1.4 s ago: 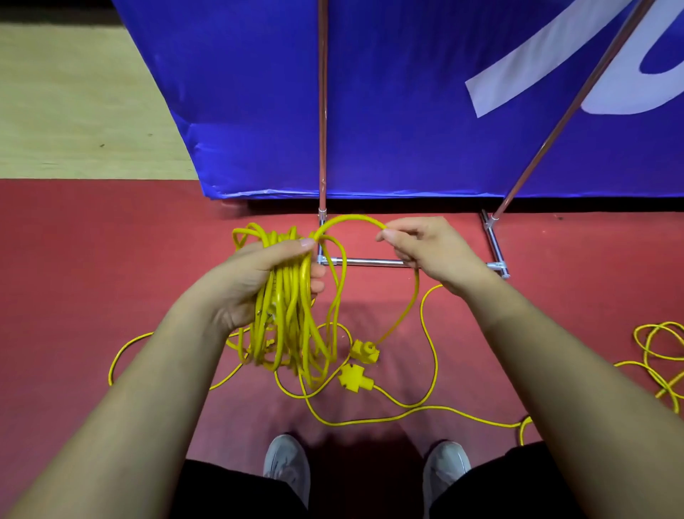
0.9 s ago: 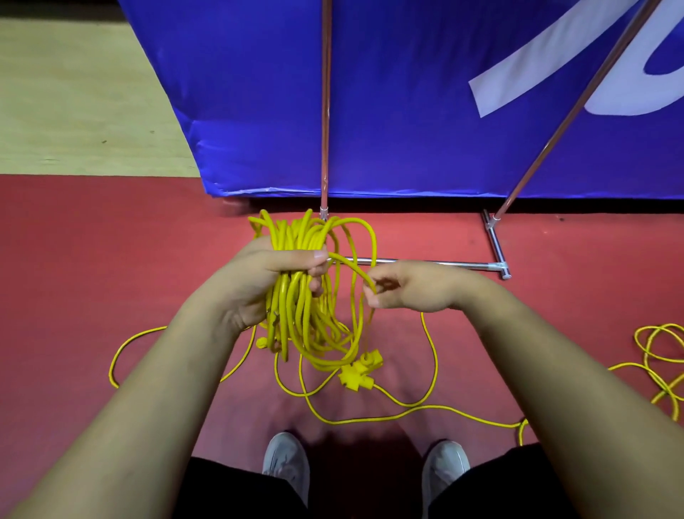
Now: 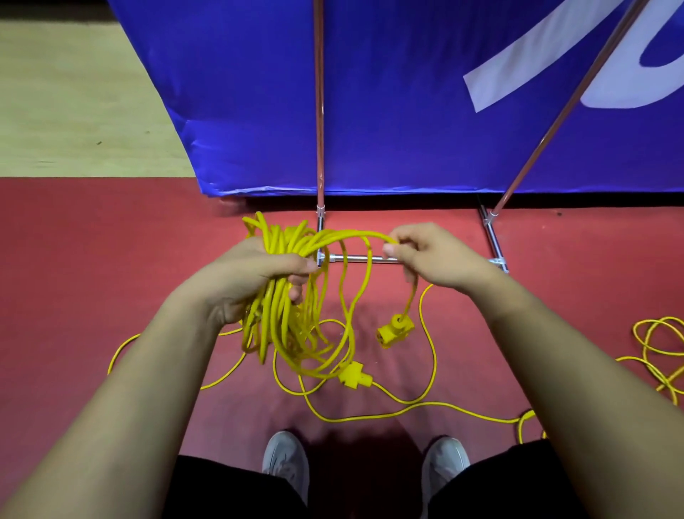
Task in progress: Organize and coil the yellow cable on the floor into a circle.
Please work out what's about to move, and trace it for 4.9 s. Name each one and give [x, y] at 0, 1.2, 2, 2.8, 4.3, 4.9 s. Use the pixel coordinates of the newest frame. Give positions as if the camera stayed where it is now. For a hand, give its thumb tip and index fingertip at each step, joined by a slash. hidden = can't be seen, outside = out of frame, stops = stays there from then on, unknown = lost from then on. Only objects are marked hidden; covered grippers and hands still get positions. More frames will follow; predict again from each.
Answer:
yellow extension cable: [294, 300] [332, 314] [306, 301] [330, 300] [292, 289] [346, 322]
left hand: [319, 270]/[304, 271] [323, 270]/[326, 233] [295, 259]/[295, 232] [322, 292]/[339, 258] [285, 273]/[285, 235] [356, 291]/[367, 257]
right hand: [385, 251]/[390, 261] [356, 261]/[368, 262] [398, 287]/[404, 286] [369, 232]/[351, 237] [396, 237]/[392, 213] [348, 297]/[336, 243]

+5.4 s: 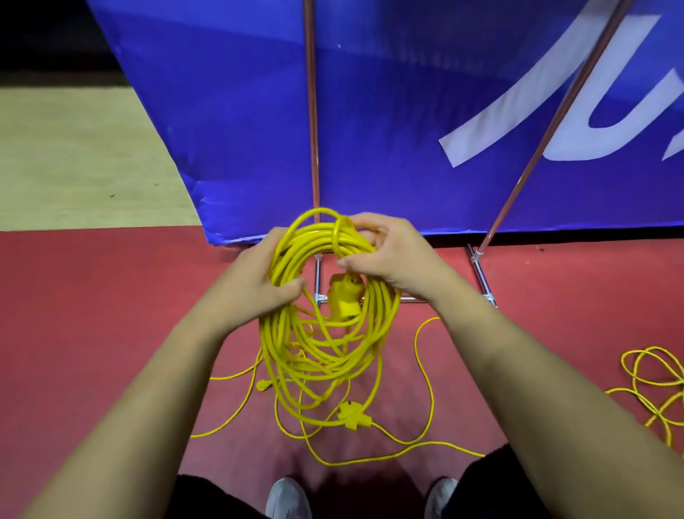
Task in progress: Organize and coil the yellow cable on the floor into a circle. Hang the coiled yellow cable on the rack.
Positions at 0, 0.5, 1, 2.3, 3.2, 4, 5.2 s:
yellow extension cable: [326, 321] [326, 185] [380, 46] outside outside outside outside
left hand: [307, 281]/[310, 241] [307, 116]/[316, 49] outside outside outside outside [327, 205]/[328, 198]
right hand: [337, 265]/[331, 229] [343, 101]/[348, 65] outside outside outside outside [415, 212]/[423, 201]

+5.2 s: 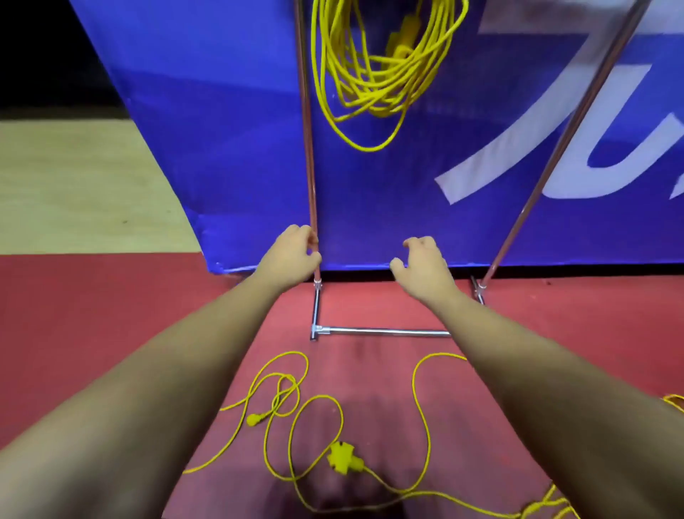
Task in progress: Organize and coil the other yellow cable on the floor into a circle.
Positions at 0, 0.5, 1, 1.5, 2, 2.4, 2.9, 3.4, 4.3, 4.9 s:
yellow extension cable: [340, 439] [340, 439] [286, 427] [295, 420] [308, 393] [345, 425] [359, 410] [358, 398] [354, 399] [350, 397]
left hand: [310, 259]/[312, 251] [272, 388]/[275, 385] [269, 433]/[266, 420] [271, 385]/[276, 383] [299, 312]/[306, 310] [315, 335]/[310, 330] [374, 347]/[359, 346] [346, 326]/[341, 317] [350, 340]/[358, 347] [322, 324]/[321, 304]
right hand: [398, 266]/[408, 253] [340, 378]/[347, 374] [291, 398]/[287, 386] [308, 400]/[306, 402] [331, 341]/[325, 329] [377, 346]/[371, 356] [374, 338]/[368, 357] [378, 321]/[370, 341] [374, 324]/[364, 336] [398, 335]/[384, 327]

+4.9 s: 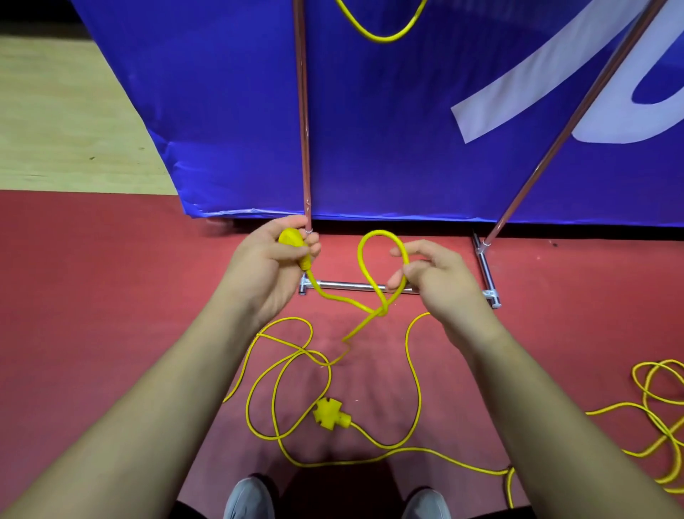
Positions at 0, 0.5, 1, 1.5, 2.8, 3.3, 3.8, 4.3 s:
yellow extension cable: [344, 342] [337, 347] [324, 355] [373, 368] [352, 375] [347, 361] [343, 364] [339, 367]
left hand: [312, 251]/[312, 226] [355, 288]/[358, 282] [343, 293]/[342, 310] [352, 307]/[349, 262] [337, 310]/[326, 261] [327, 285]/[331, 299] [315, 307]/[304, 315] [307, 251]/[328, 285]
right hand: [408, 272]/[390, 261] [380, 255]/[369, 255] [411, 269]/[397, 261] [374, 278]/[369, 273] [372, 277]/[362, 282] [387, 286]/[404, 256] [369, 275]/[372, 286] [398, 245]/[400, 258]

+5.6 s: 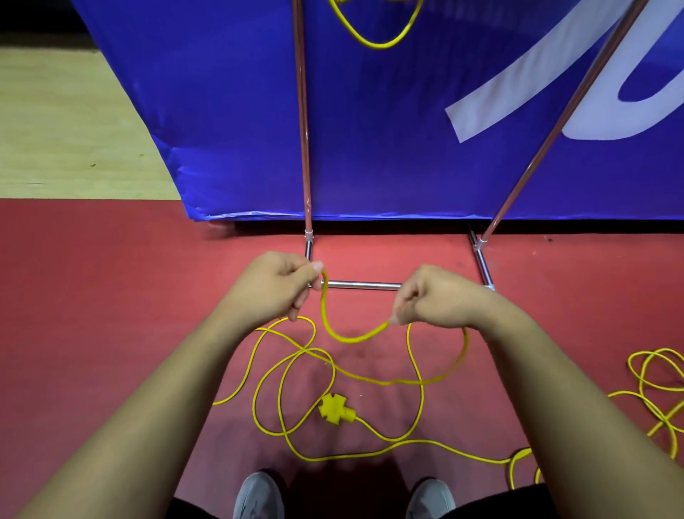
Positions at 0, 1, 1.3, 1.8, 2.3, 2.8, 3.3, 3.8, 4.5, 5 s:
yellow extension cable: [340, 358] [337, 350] [340, 347] [329, 351] [330, 344] [326, 344] [325, 362] [318, 332] [304, 353] [313, 349]
left hand: [319, 262]/[316, 288] [325, 274]/[336, 297] [323, 252]/[324, 276] [324, 289]/[333, 313] [316, 282]/[324, 306] [300, 268]/[300, 287] [335, 290]/[338, 316] [291, 236]/[298, 255] [320, 283]/[316, 305] [313, 278]/[319, 298]
right hand: [399, 319]/[397, 323] [383, 284]/[384, 287] [362, 285]/[374, 295] [372, 287]/[372, 288] [383, 274]/[389, 278] [391, 283]/[389, 288] [343, 283]/[351, 285] [394, 293]/[402, 295] [341, 310]/[343, 315] [379, 263]/[372, 268]

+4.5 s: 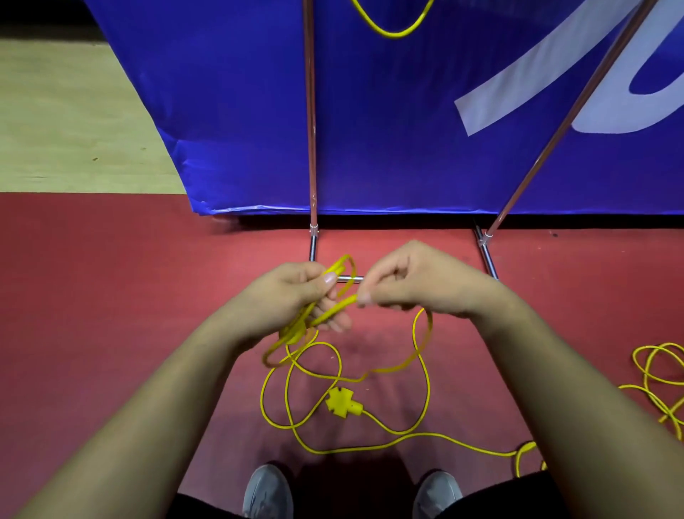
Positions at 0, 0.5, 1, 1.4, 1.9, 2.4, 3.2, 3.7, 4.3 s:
yellow extension cable: [323, 345] [330, 341] [330, 329] [329, 334] [323, 335] [338, 337] [323, 313] [322, 341] [325, 343]
left hand: [337, 275]/[334, 297] [330, 270]/[336, 290] [321, 253]/[325, 272] [330, 273]/[339, 289] [329, 281]/[336, 299] [344, 268]/[351, 292] [300, 230]/[306, 249] [334, 274]/[338, 291] [332, 293]/[342, 301]
right hand: [359, 302]/[361, 307] [394, 256]/[388, 260] [375, 291]/[380, 300] [359, 272]/[356, 281] [381, 280]/[380, 284] [351, 281]/[353, 260] [387, 287]/[396, 287] [356, 311]/[359, 314] [383, 254]/[381, 266]

